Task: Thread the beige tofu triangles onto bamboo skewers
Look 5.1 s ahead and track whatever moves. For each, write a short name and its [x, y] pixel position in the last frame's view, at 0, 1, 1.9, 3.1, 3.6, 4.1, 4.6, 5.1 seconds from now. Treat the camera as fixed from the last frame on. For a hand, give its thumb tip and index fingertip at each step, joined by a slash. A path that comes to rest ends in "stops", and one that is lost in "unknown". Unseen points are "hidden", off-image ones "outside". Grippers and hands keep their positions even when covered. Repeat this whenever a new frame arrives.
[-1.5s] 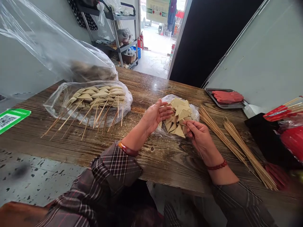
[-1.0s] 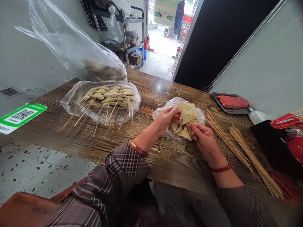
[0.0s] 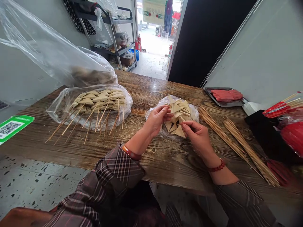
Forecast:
bamboo skewer: [183, 120] [183, 119] [183, 122] [204, 125] [213, 127] [187, 136] [184, 134] [180, 126]
beige tofu triangle: [178, 113] [169, 106] [170, 103] [214, 107] [228, 106] [184, 118] [176, 118] [174, 118]
beige tofu triangle: [175, 108] [164, 98] [166, 96] [220, 100] [234, 97] [182, 110] [174, 110] [171, 110]
beige tofu triangle: hidden hidden [177, 117] [192, 146] [186, 128] [169, 109] hidden hidden
left hand: [171, 107]/[170, 108] [174, 110]/[170, 114] [179, 113]/[176, 119] [194, 148]/[186, 149] [187, 130]/[184, 132] [172, 109]/[170, 101] [177, 111]/[176, 112] [175, 111]/[173, 110]
right hand: [182, 125]/[179, 125] [178, 128]/[176, 130] [179, 127]/[177, 128] [210, 114]/[210, 115] [224, 111]/[222, 114] [184, 125]/[183, 128] [179, 129]/[177, 129] [180, 129]/[177, 130]

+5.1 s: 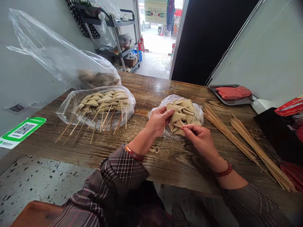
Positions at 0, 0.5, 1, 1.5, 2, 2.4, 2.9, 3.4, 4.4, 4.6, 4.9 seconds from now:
bamboo skewer: [183, 126] [183, 126] [187, 130] [197, 124] [192, 128] [190, 130] stops
beige tofu triangle: [177, 117] [178, 117] [183, 123] [194, 118] [190, 124] [187, 126] stops
beige tofu triangle: [174, 109] [175, 109] [180, 115] [189, 111] [183, 116] [180, 119] stops
beige tofu triangle: hidden hidden hidden [171, 103] [166, 102] stops
left hand: [177, 110]/[175, 109] [176, 108]/[175, 110] [184, 114]/[182, 117] [173, 106]/[172, 98] [166, 102]/[168, 103] [163, 102]/[165, 101] [163, 103]/[165, 98] [162, 104]/[166, 101] [164, 105]/[166, 99] stops
right hand: [183, 129]/[180, 130] [184, 128]/[181, 130] [184, 127]/[184, 134] [197, 124]/[195, 127] [191, 129]/[191, 134] [189, 130]/[189, 136] stops

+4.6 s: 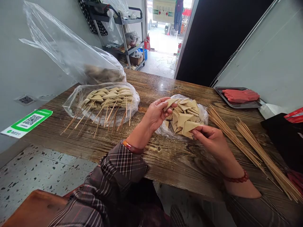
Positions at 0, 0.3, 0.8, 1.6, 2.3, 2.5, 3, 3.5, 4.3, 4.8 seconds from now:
left hand: [169, 103]/[171, 99] [169, 104]/[172, 99] [170, 103]/[172, 99] [170, 104]/[173, 100] [170, 105]/[173, 100] [172, 104]/[172, 100] [175, 103]/[172, 100] [176, 104]/[174, 101] stops

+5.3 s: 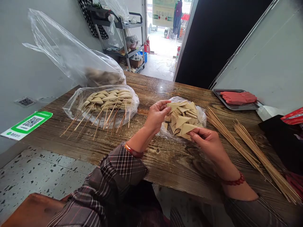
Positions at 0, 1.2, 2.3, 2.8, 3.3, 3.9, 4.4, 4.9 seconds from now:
left hand: [173, 108]/[171, 103] [172, 105]/[171, 108] [173, 107]/[171, 110] [172, 106]/[173, 108] [172, 105]/[173, 107] [172, 106]/[174, 108] [172, 108]/[176, 108] [174, 108]/[177, 109]

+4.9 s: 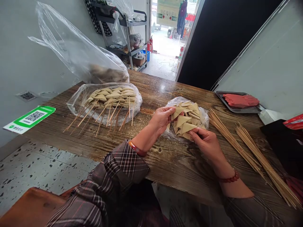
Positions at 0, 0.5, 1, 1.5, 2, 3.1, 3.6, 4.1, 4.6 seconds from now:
bamboo skewer: [190, 132] [191, 131] [210, 130] [213, 132] [192, 131] stops
beige tofu triangle: [187, 127] [188, 126] [207, 122] [212, 123] [190, 127] stops
beige tofu triangle: [182, 120] [182, 119] [204, 111] [209, 111] [185, 119] stops
beige tofu triangle: [178, 112] [178, 111] [201, 99] [208, 99] [180, 110] [179, 108] stops
left hand: [177, 108]/[180, 109] [176, 105]/[180, 108] [172, 99]/[177, 105] [172, 100]/[178, 106] [177, 102]/[180, 103] stops
right hand: [189, 133]/[189, 138] [190, 131]/[190, 137] [209, 127]/[207, 133] [210, 129]/[209, 136] [193, 131]/[195, 139] [191, 133]/[187, 135] stops

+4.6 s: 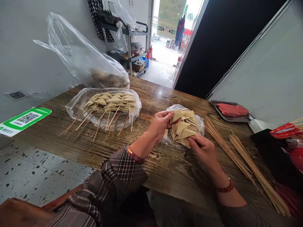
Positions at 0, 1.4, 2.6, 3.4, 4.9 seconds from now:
left hand: [178, 112]/[178, 114] [177, 111]/[176, 114] [178, 114]/[178, 115] [168, 108]/[175, 110] [177, 110]/[179, 115]

